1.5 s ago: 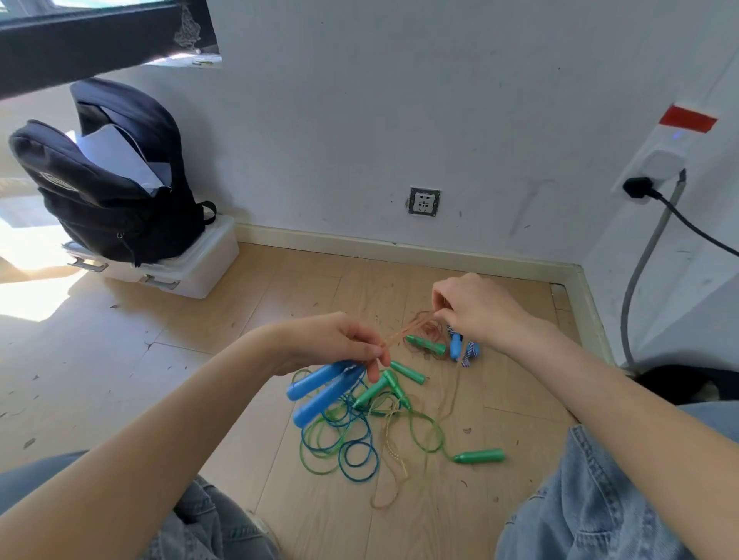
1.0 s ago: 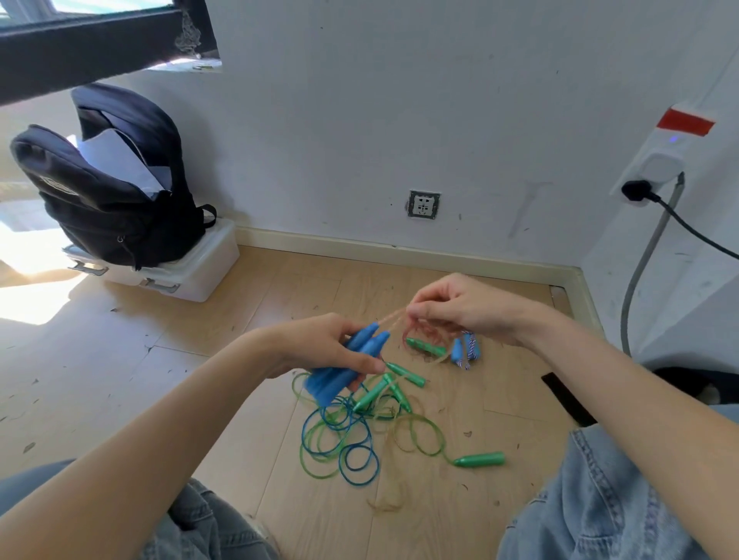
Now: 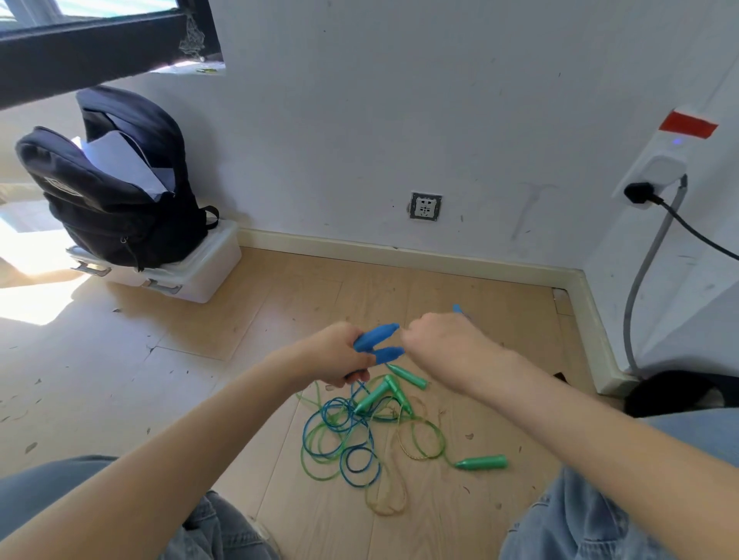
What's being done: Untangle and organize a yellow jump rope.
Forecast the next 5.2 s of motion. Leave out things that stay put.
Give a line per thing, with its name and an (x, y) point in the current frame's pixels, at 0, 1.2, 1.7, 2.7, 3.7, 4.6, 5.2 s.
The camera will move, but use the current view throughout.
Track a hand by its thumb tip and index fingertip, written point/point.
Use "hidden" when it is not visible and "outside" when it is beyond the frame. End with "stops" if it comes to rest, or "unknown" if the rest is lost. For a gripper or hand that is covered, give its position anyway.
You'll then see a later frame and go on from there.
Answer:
yellow jump rope with blue handles: (372, 346) (375, 292) (372, 372) (350, 291) (348, 284) (424, 365) (404, 403)
left hand: (373, 359)/(376, 359) (383, 300)/(395, 296) (352, 374)/(361, 358) (358, 293)/(357, 292) (348, 301)/(337, 292) (428, 381)/(409, 370) (402, 409)/(387, 411)
right hand: (414, 344)/(409, 350) (406, 287)/(394, 306) (418, 311)/(429, 332) (390, 330)/(404, 358) (389, 331)/(414, 359) (403, 337)/(444, 360) (404, 373)/(403, 379)

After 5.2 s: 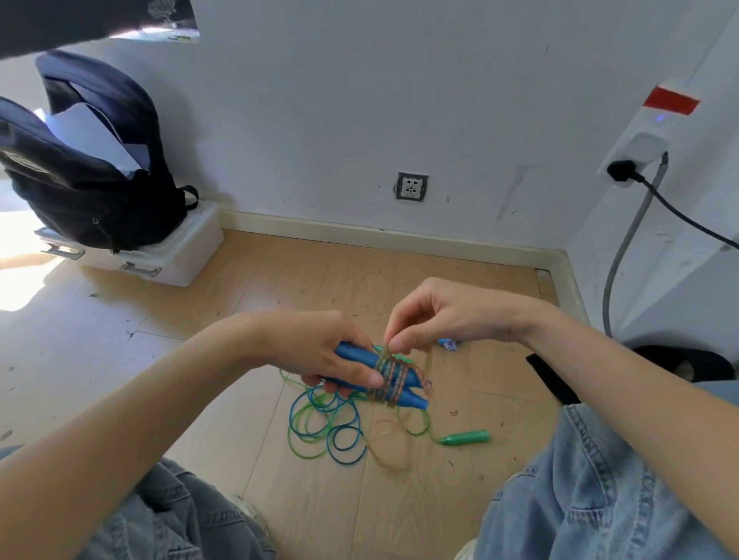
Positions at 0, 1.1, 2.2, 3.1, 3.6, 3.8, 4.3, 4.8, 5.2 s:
yellow jump rope with blue handles: (387, 376) (413, 373) (425, 388) (407, 368) (339, 235) (365, 288) (417, 323) (352, 273) (393, 310)
left hand: (384, 382)/(370, 385) (392, 372)/(402, 366) (398, 383)/(404, 376) (387, 364)/(394, 367) (327, 240)/(338, 241) (353, 289)/(354, 293) (387, 323)/(413, 325) (337, 274)/(339, 274) (369, 316)/(381, 318)
right hand: (387, 347)/(386, 353) (391, 308)/(413, 324) (412, 263)/(439, 295) (380, 316)/(421, 325) (387, 277)/(428, 310) (384, 277)/(420, 305) (387, 284)/(420, 307) (388, 284)/(410, 308) (392, 260)/(418, 286)

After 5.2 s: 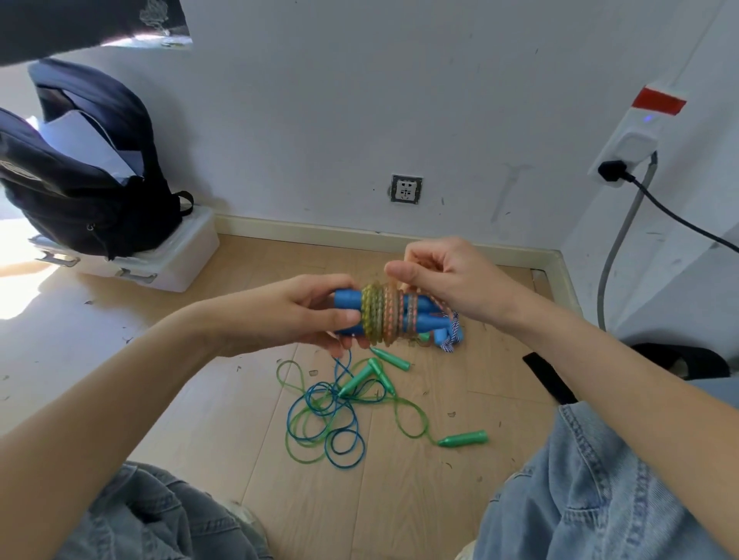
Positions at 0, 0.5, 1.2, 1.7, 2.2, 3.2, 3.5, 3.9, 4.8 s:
yellow jump rope with blue handles: (386, 313) (387, 305) (359, 306) (325, 273) (358, 297) (365, 291) (359, 294) (357, 302) (365, 344)
left hand: (362, 319)/(374, 321) (412, 338)/(404, 284) (362, 277)/(381, 297) (333, 246)/(344, 263) (366, 271)/(382, 264) (377, 292)/(380, 286) (382, 294)/(372, 289) (381, 308)/(369, 304) (383, 353)/(362, 329)
right hand: (384, 263)/(410, 289) (384, 246)/(405, 281) (367, 279)/(365, 278) (397, 248)/(392, 251) (394, 242)/(391, 247) (383, 289)/(384, 276) (380, 292)/(381, 280) (380, 305)/(366, 286) (381, 340)/(378, 343)

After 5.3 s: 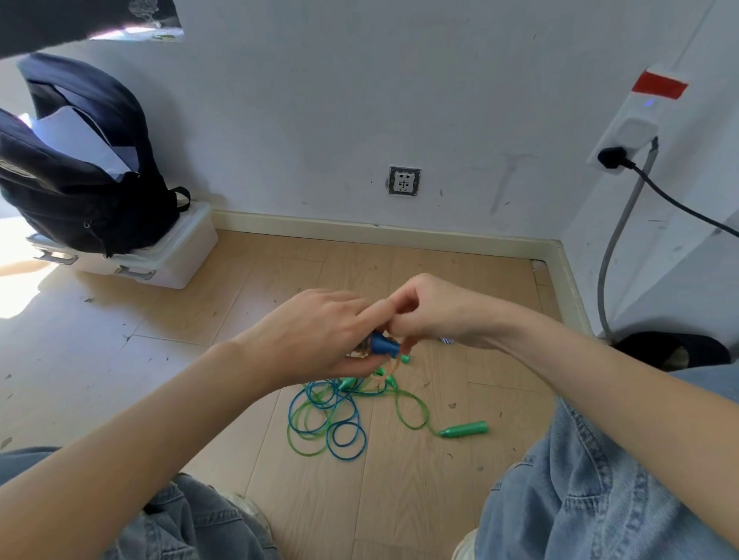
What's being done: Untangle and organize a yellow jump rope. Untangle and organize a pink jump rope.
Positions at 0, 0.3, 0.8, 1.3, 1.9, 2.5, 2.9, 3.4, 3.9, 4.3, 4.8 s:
yellow jump rope with blue handles: (374, 345) (367, 336) (375, 330) (356, 313) (379, 322) (396, 332) (475, 342) (464, 341) stops
pink jump rope with green handles: (412, 316) (412, 316) (412, 316) (412, 316) (412, 316) (412, 316) (415, 307) (414, 324) (379, 282) (395, 251) (354, 259)
left hand: (391, 355)/(383, 327) (383, 346)/(359, 324) (400, 357)/(368, 316) (393, 291)/(379, 293) (404, 305)/(405, 301) (404, 308)/(403, 315) (414, 322)/(416, 308) (414, 329)/(416, 326) (372, 264)/(380, 260) (366, 242)/(369, 251) (342, 243)/(335, 253)
right hand: (388, 331)/(387, 338) (378, 327)/(377, 334) (402, 283)/(402, 292) (387, 254)/(408, 258) (433, 254)/(447, 258) (400, 320)/(414, 320) (471, 336)/(487, 335) (449, 334)/(449, 323) (378, 304)/(384, 266) (386, 254)/(383, 248) (392, 232)/(397, 235)

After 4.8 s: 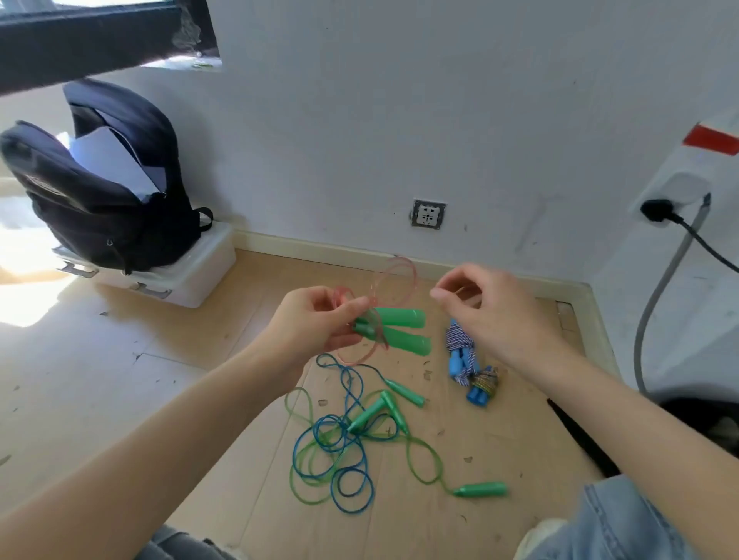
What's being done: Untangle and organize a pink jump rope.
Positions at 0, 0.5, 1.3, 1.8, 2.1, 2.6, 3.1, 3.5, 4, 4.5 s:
pink jump rope with green handles: (379, 314) (400, 306) (413, 333) (391, 317) (408, 323) (447, 301) (394, 319) (406, 306) (422, 342) (382, 329)
left hand: (368, 296)/(359, 304) (339, 296)/(343, 301) (392, 320)/(403, 332) (384, 317)/(381, 314) (413, 335)/(397, 331) (397, 310)/(392, 302) (389, 298)/(385, 309) (366, 286)/(379, 298) (424, 354)/(432, 346) (317, 234)/(328, 261)
right hand: (423, 288)/(427, 291) (466, 296)/(470, 297) (426, 288)/(404, 311) (424, 292)/(415, 310) (422, 316)/(424, 310) (454, 286)/(454, 279) (414, 326)/(397, 304) (426, 315)/(431, 312) (428, 311)/(429, 308) (420, 350)/(416, 328)

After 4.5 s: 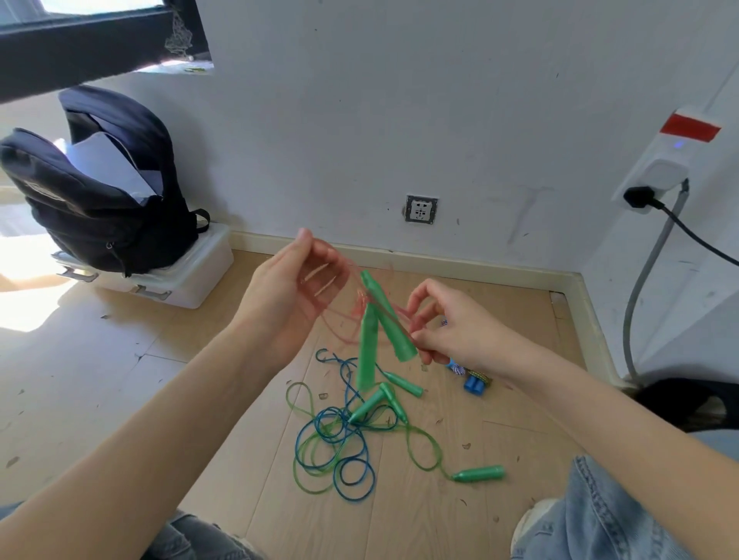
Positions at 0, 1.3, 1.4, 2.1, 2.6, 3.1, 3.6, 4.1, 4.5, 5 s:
pink jump rope with green handles: (375, 314) (396, 366) (391, 363) (380, 412) (354, 412) (391, 335) (381, 375) (383, 376) (409, 318) (375, 364)
left hand: (310, 227)/(321, 251) (378, 325)/(382, 330) (355, 325)/(358, 334) (376, 340)/(379, 353) (404, 349)/(387, 380) (350, 372)/(367, 365) (384, 338)/(390, 341) (375, 310)/(369, 321) (368, 325)/(368, 351) (380, 309)/(375, 336)
right hand: (413, 334)/(408, 313) (415, 287)/(413, 293) (421, 276)/(416, 282) (403, 313)/(401, 324) (401, 354)/(392, 328) (442, 292)/(442, 292) (378, 364)/(385, 361) (388, 363)/(399, 355) (447, 254)/(460, 254) (380, 351)/(397, 337)

